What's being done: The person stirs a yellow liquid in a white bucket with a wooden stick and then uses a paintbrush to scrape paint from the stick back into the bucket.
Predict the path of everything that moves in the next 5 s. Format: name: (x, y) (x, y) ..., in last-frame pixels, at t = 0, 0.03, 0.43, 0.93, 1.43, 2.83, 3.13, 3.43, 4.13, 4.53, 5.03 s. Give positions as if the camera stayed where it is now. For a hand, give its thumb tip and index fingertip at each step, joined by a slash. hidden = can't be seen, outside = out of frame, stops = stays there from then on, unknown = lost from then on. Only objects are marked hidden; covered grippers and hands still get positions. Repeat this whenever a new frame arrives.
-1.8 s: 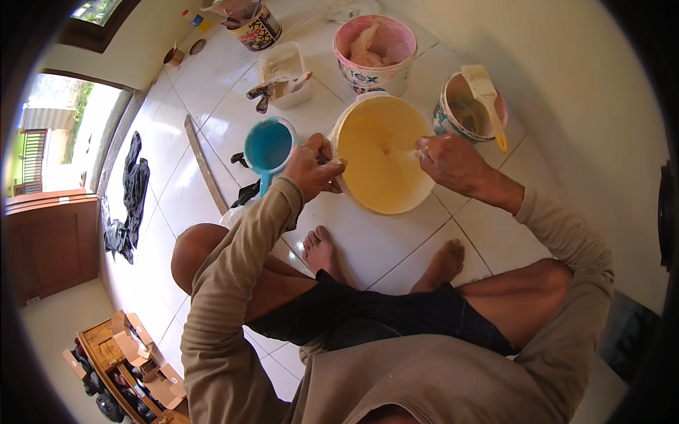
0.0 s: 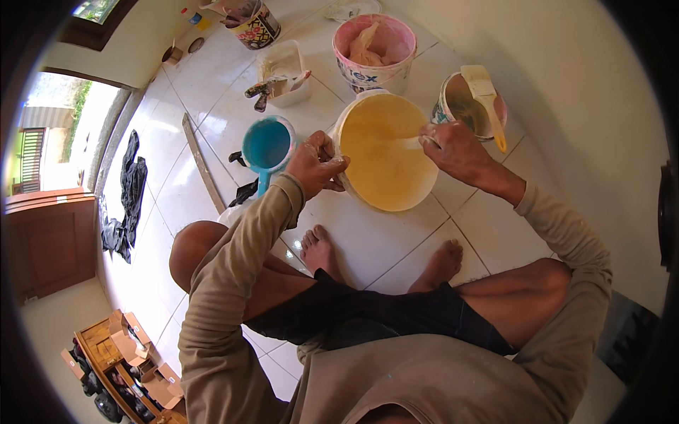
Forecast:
wooden stirring stick: (408, 142) (409, 148) (405, 166) (413, 152) (408, 143) (406, 151) (405, 150) (406, 148) (411, 160) (406, 159) (410, 163)
right hand: (422, 146)/(422, 140) (423, 145)/(424, 139) (421, 153)/(421, 151) (426, 145)/(427, 143) (423, 144)/(423, 139) (419, 150)/(421, 149) (418, 148)/(424, 151) (418, 148)/(420, 148) (422, 148)/(423, 149) (419, 152)/(418, 148) (419, 153)/(425, 154)

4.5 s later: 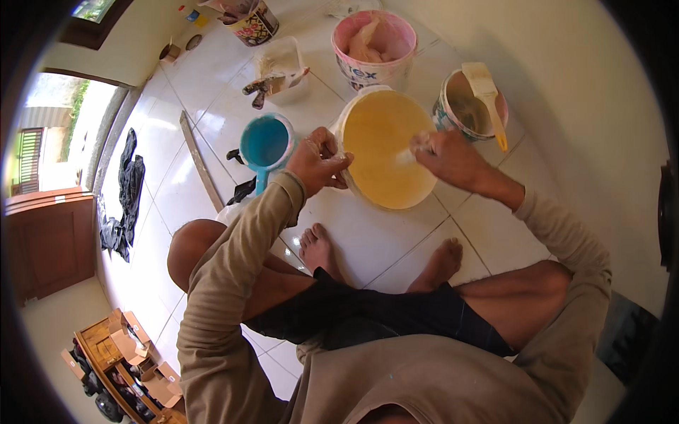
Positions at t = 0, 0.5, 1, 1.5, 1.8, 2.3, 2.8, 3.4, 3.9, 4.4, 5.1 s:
wooden stirring stick: (404, 157) (408, 161) (406, 149) (401, 139) (403, 139) (381, 137) (385, 164) (383, 149) (396, 157) (408, 157) (414, 136)
left hand: (354, 156)/(335, 152) (353, 155)/(334, 151) (350, 158)/(332, 153) (352, 156)/(332, 152) (350, 157)/(333, 153) (346, 158)/(331, 151) (328, 155)/(320, 150) (335, 156)/(326, 149) (347, 157)/(333, 152) (353, 157)/(336, 150) (362, 157)/(346, 150)
right hand: (417, 150)/(417, 146) (417, 152)/(424, 152) (413, 143)/(426, 148) (415, 145)/(424, 146) (414, 144)/(423, 146) (389, 153)/(390, 143) (405, 174)/(395, 165) (404, 163)/(395, 154) (412, 174)/(409, 167) (420, 167)/(421, 163) (429, 141)/(430, 137)

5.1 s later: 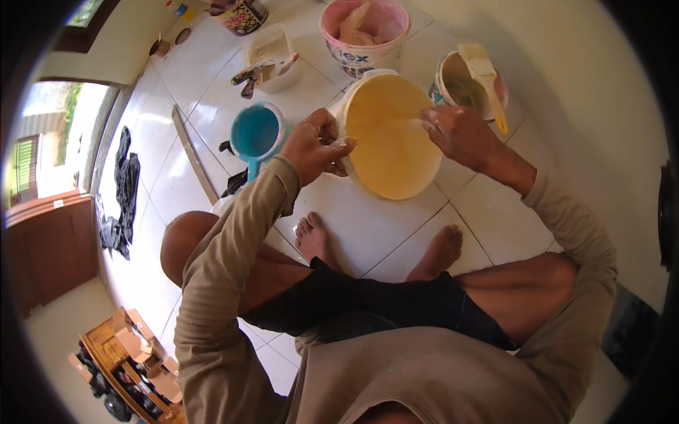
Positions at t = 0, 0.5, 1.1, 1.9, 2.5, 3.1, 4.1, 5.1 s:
wooden stirring stick: (412, 121) (413, 135) (417, 125) (417, 148) (418, 133) (417, 128) (422, 140) (436, 114)
left hand: (357, 143)/(340, 137) (359, 138)/(341, 133) (358, 139)/(341, 133) (356, 138)/(339, 133) (358, 138)/(341, 132) (359, 137)/(340, 132) (354, 136)/(337, 133) (343, 136)/(326, 131)
right hand: (427, 126)/(429, 122) (430, 131)/(426, 126) (433, 120)/(431, 115) (432, 142)/(428, 138) (433, 132)/(429, 124) (430, 125)/(426, 115) (428, 134)/(427, 131) (470, 111)/(457, 100)

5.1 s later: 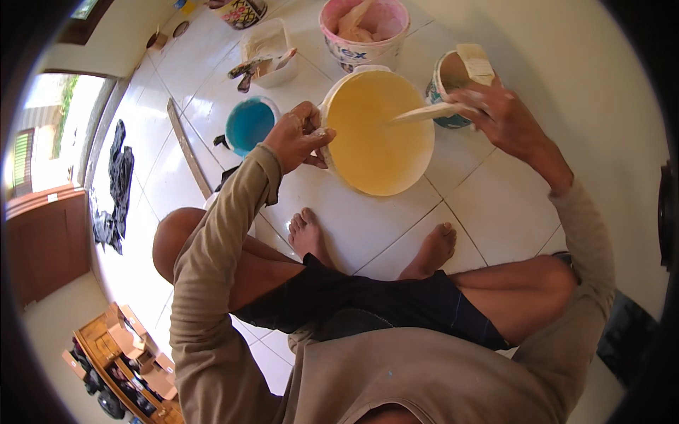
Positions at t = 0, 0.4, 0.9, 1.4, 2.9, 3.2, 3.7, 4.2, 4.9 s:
wooden stirring stick: (430, 111) (426, 166) (388, 206) (397, 133) (375, 111) (375, 108) (350, 125) (336, 117) (311, 93)
paintbrush with yellow handle: (478, 68) (478, 68) (478, 68) (478, 68) (478, 68) (478, 68) (478, 76) (417, 104) (404, 138)
left hand: (336, 132)/(319, 127) (338, 136)/(321, 131) (351, 145)/(333, 139) (338, 141)/(328, 138) (307, 162)/(292, 150) (365, 135)/(355, 106) (351, 114)/(333, 107) (306, 87)/(293, 88) (262, 59)/(251, 62)
right hand: (463, 109)/(451, 97) (467, 188)/(453, 173) (400, 223)/(398, 214) (442, 134)/(432, 141) (383, 111)/(381, 96) (381, 114)/(379, 103) (488, 94)/(494, 77) (468, 133)/(452, 105) (452, 155)/(427, 140)

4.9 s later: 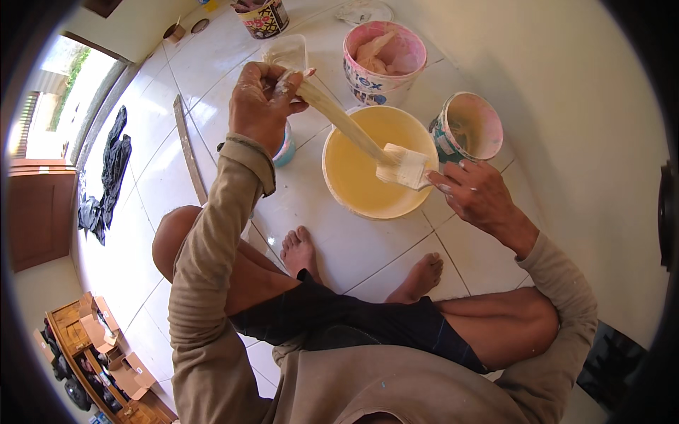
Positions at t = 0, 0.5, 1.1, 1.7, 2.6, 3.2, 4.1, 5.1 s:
wooden stirring stick: (337, 117) (335, 124) (335, 119) (339, 124) (354, 128) (358, 128) (355, 127) (360, 135)
paintbrush with yellow handle: (418, 172) (436, 167) (423, 154) (435, 152) (413, 167) (412, 167) (413, 156) (470, 118)
left hand: (297, 74)/(284, 75) (286, 74)/(278, 73) (288, 68)/(285, 65) (298, 81)/(293, 72) (321, 89)/(315, 82) (322, 94)/(315, 81) (325, 101)/(324, 90) (329, 114)/(324, 102)
right hand: (453, 191)/(434, 175) (473, 169)/(461, 150) (457, 155)/(445, 137) (465, 165)/(457, 152) (447, 189)/(437, 170) (442, 194)/(432, 171) (447, 174)/(444, 163) (487, 143)/(489, 130)

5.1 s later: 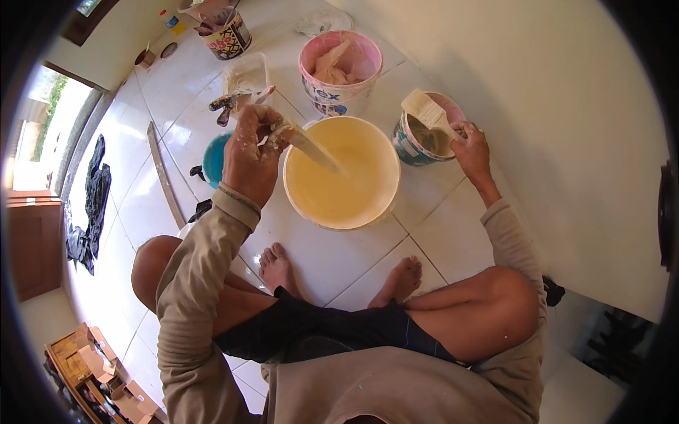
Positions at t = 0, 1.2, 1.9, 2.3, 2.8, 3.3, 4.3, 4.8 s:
white bucket of yellow paint: (342, 173) (341, 171) (351, 175) (357, 177) stops
wooden stirring stick: (312, 149) (357, 162) (373, 170) (370, 196) (391, 204) (397, 192) (397, 185) (395, 181)
left hand: (280, 132)/(274, 121) (289, 156)/(280, 150) (311, 167)/(300, 162) (316, 168)/(304, 163) (328, 171)/(313, 166) (330, 171)/(314, 166) unknown
right hand: (452, 139)/(452, 126) (366, 168)/(364, 154) (395, 184)/(383, 171) (377, 206)/(373, 193) (394, 205)/(391, 192) (399, 191)/(400, 182) (433, 181)/(421, 163) (418, 191)/(412, 179)

